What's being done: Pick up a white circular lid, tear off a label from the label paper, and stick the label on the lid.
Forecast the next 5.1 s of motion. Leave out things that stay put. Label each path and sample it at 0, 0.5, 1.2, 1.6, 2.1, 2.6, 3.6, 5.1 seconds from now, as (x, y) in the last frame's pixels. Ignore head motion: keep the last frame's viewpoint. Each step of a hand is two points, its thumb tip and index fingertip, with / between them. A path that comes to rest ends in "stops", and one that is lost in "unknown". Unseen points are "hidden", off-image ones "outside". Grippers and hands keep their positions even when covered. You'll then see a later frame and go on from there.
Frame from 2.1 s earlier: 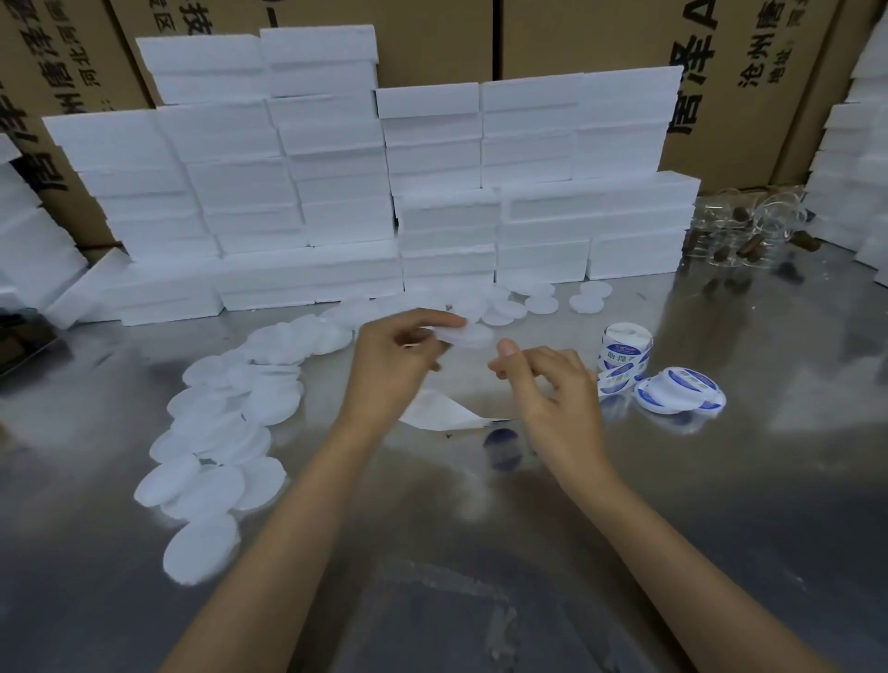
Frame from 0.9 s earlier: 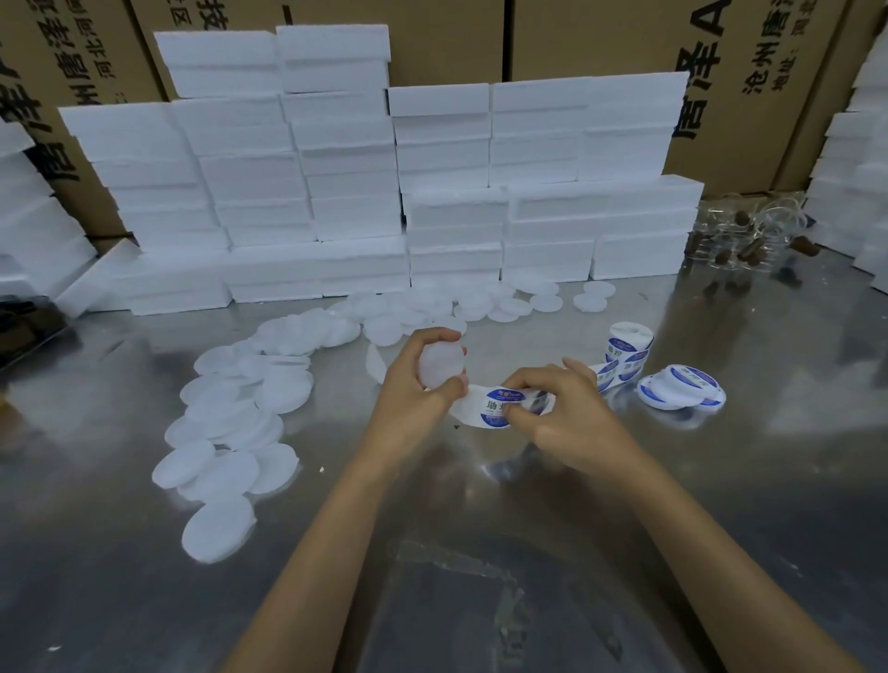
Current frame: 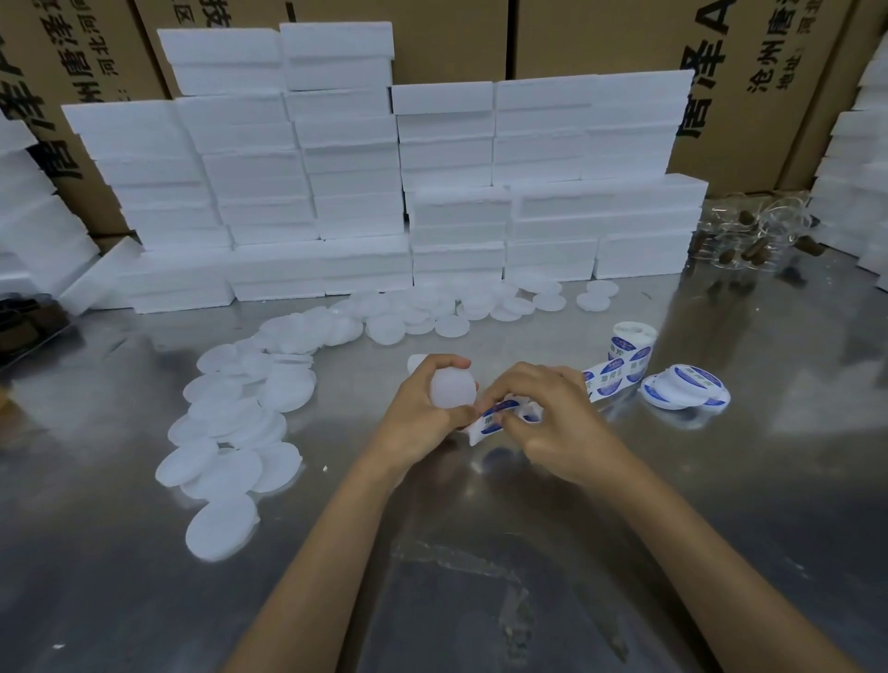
white circular lid: (452, 387) (453, 391) (463, 372) (498, 375) (499, 365) (512, 364) (502, 368) (668, 367)
label paper roll with trailing strip: (499, 416) (499, 432) (546, 433) stops
round blue and white label: (495, 416) (503, 428) (519, 363) (507, 369) (504, 362) (515, 363) (502, 368) (668, 367)
left hand: (479, 409)/(470, 363) (482, 416)/(471, 368) (459, 353)/(471, 344) (475, 346)/(510, 343) (491, 343)/(510, 331) (492, 343)/(525, 334) (488, 343)/(501, 340) (413, 364)/(427, 349)
right hand: (503, 414)/(481, 411) (494, 431)/(477, 424) (517, 367)/(526, 343) (503, 375)/(508, 347) (499, 373)/(508, 341) (489, 362)/(514, 327) (505, 363)/(498, 336) (644, 358)/(677, 339)

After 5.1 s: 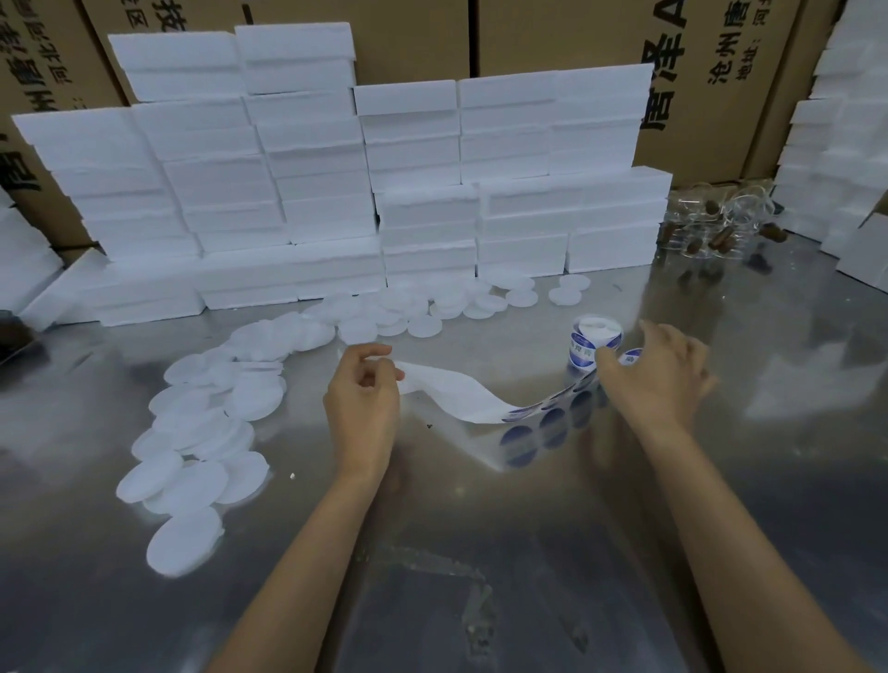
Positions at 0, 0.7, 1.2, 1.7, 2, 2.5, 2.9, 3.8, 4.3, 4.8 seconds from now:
white circular lid: (631, 358) (628, 380) stops
white circular lid: (425, 326) (439, 326) (482, 327) (413, 372) (438, 385) (423, 389) (414, 392) (444, 366) (456, 367) (450, 362)
label paper roll with trailing strip: (506, 413) (506, 413) (506, 413) (511, 405) (475, 400) (468, 399) (454, 410) (471, 419) stops
round blue and white label: (631, 358) (625, 379) stops
round blue and white label: (519, 413) (519, 413) (519, 413) (519, 413) (484, 403) (469, 396) (474, 400) (459, 358) (458, 364) (451, 361)
left hand: (378, 367)/(391, 351) (428, 333)/(429, 341) (459, 313)/(477, 320) (415, 361)/(427, 340) (458, 373)/(455, 359) (448, 386)/(443, 376) (429, 396)/(419, 375) (389, 324)/(456, 332) (409, 329)/(466, 335) (405, 328)/(464, 337)
right hand: (608, 351)/(640, 330) (524, 367)/(507, 366) (483, 352)/(499, 299) (530, 410)/(511, 409) (497, 401)/(478, 404) (465, 398)/(442, 384) (472, 395)/(462, 391) (456, 369)/(457, 337) (455, 374)/(456, 342) (437, 376)/(509, 266)

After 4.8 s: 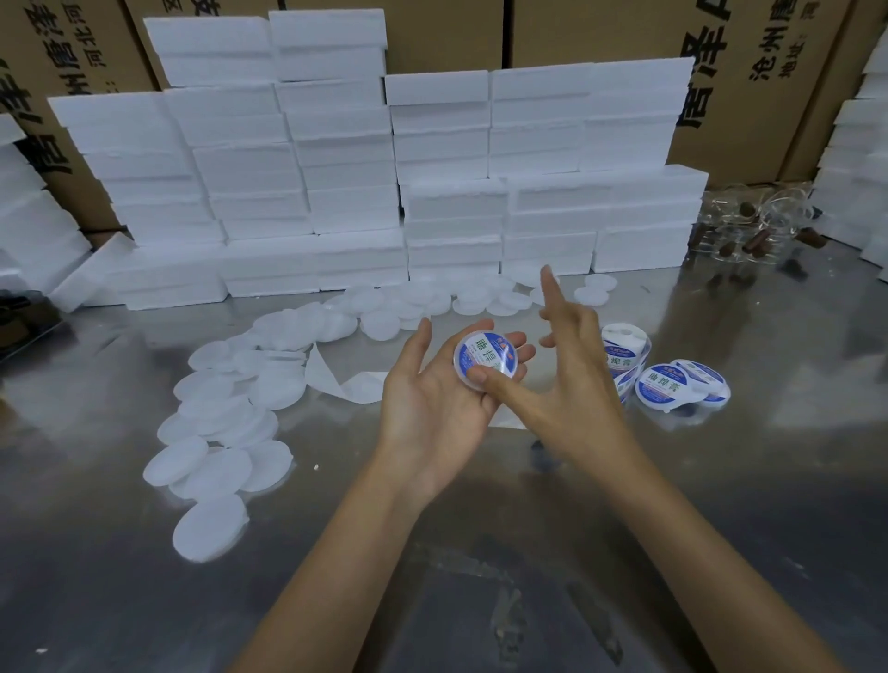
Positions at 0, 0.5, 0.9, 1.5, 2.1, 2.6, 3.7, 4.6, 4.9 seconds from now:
white circular lid: (486, 359) (509, 373) (487, 346) (499, 376) (684, 355) hidden (653, 402) stops
white circular lid: (380, 325) (380, 325) (380, 325) (380, 325) (380, 325) (380, 325) (442, 317) (464, 361) (451, 364)
label paper roll with trailing strip: (508, 419) (508, 419) (508, 419) (508, 419) (508, 419) (508, 419) (522, 398) (471, 420) (462, 429)
round blue and white label: (487, 358) (507, 373) (487, 347) (494, 376) (682, 355) hidden (653, 402) stops
round blue and white label: hidden hidden hidden hidden (566, 406) (566, 406) (566, 406) (476, 416) (479, 425)
left hand: (437, 323)/(496, 334) (493, 346)/(531, 339) (482, 339)/(493, 314) (483, 337)/(470, 359) (448, 361)/(448, 325) (372, 322)/(377, 303) (448, 323)/(448, 324) (463, 380)/(464, 372) (454, 368)/(451, 373)
right hand: (470, 373)/(549, 263) (521, 337)/(505, 363) (495, 348)/(519, 374) (479, 367)/(497, 400) (698, 349)/(701, 377) (600, 333)/(609, 362) (539, 403)/(540, 413) (483, 412)/(453, 402) (483, 419)/(466, 421)

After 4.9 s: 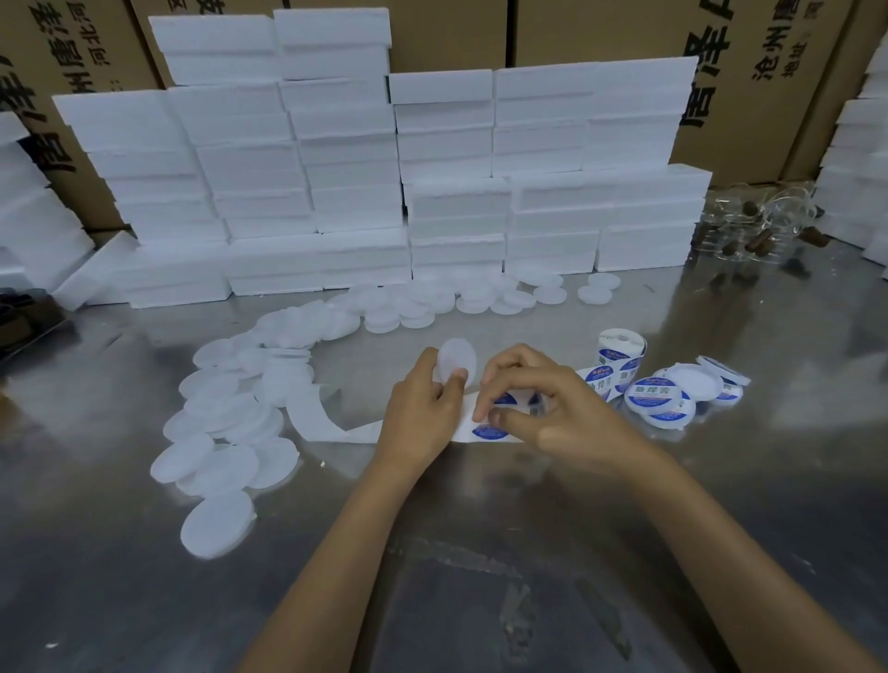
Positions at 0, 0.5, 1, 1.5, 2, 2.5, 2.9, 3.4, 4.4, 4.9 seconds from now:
white circular lid: (457, 362) (447, 353) (490, 360) (497, 358) (474, 356) (480, 368) (505, 353) (494, 365) (517, 350) (700, 369)
label paper roll with trailing strip: (475, 423) (520, 454) stops
round blue and white label: (493, 419) (512, 332) (508, 348) (503, 354) (476, 355) (481, 367) (505, 353) (495, 365) (517, 350) (700, 368)
left hand: (461, 365)/(456, 371) (446, 358)/(450, 361) (482, 339)/(503, 327) (490, 361)/(506, 321) (484, 360)/(482, 320) (477, 340)/(465, 345) (484, 338)/(499, 323) (489, 350)/(489, 334) (482, 340)/(487, 326) (457, 372)/(471, 366)
right hand: (490, 416)/(474, 418) (514, 361)/(508, 313) (507, 366)/(499, 324) (501, 372)/(494, 332) (503, 384)/(479, 327) (463, 394)/(484, 317) (524, 339)/(509, 314) (492, 370)/(486, 331) (530, 352)/(524, 318) (712, 378)/(704, 366)

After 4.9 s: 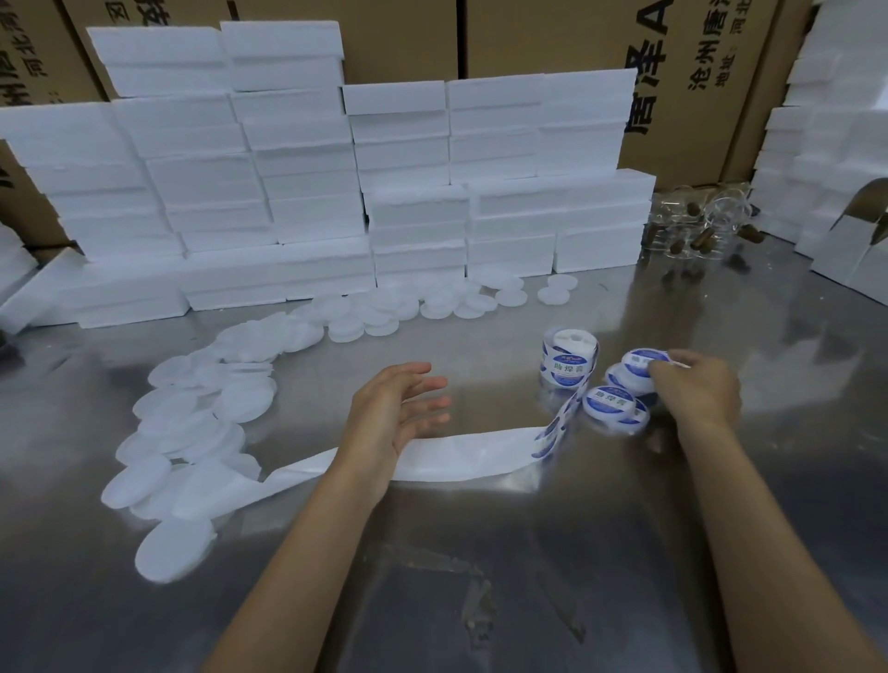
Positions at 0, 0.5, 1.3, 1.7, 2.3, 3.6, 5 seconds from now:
white circular lid: (382, 326) (382, 326) (412, 329) (460, 343) (430, 375) (405, 402) (449, 372)
label paper roll with trailing strip: (479, 454) (479, 454) (479, 454) (479, 454) (461, 450) (428, 430) (462, 454)
round blue and white label: (545, 441) (545, 441) hidden hidden hidden (442, 412) (446, 370)
left hand: (417, 377)/(431, 370) (387, 372)/(400, 358) (401, 329)/(405, 333) (432, 324)/(450, 329) (446, 378)/(455, 347) (436, 421)/(436, 391) (394, 322)/(466, 337)
right hand: (658, 370)/(651, 359) (565, 342)/(552, 328) (533, 357)/(517, 355) (472, 351)/(475, 325) (526, 435)/(520, 439) (463, 415)/(436, 405) (446, 373)/(458, 346)

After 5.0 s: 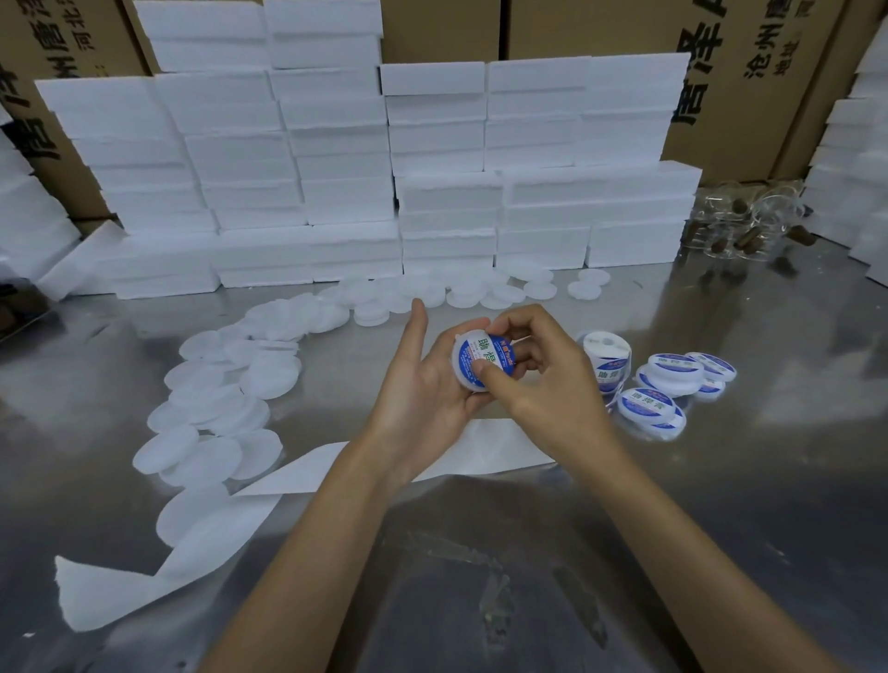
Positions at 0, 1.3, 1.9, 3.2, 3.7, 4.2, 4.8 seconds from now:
white circular lid: (477, 361) (501, 358) (470, 370) (590, 303) (701, 370) (673, 376) (673, 376)
white circular lid: (370, 314) (370, 314) (370, 314) (370, 314) (370, 314) (370, 314) (401, 302)
round blue and white label: (484, 357) (501, 357) (470, 369) (589, 303) (705, 361) hidden hidden
left hand: (425, 307)/(496, 327) (496, 358)/(499, 320) (467, 335)/(466, 340) (492, 374)/(482, 319) (457, 371)/(473, 334) (411, 354)/(442, 342) (384, 310)/(388, 310)
right hand: (475, 362)/(489, 335) (522, 328)/(536, 375) (451, 395)/(501, 388) (613, 297)/(611, 344) (700, 361)/(699, 382) (516, 352)/(538, 381) (526, 341)/(544, 380)

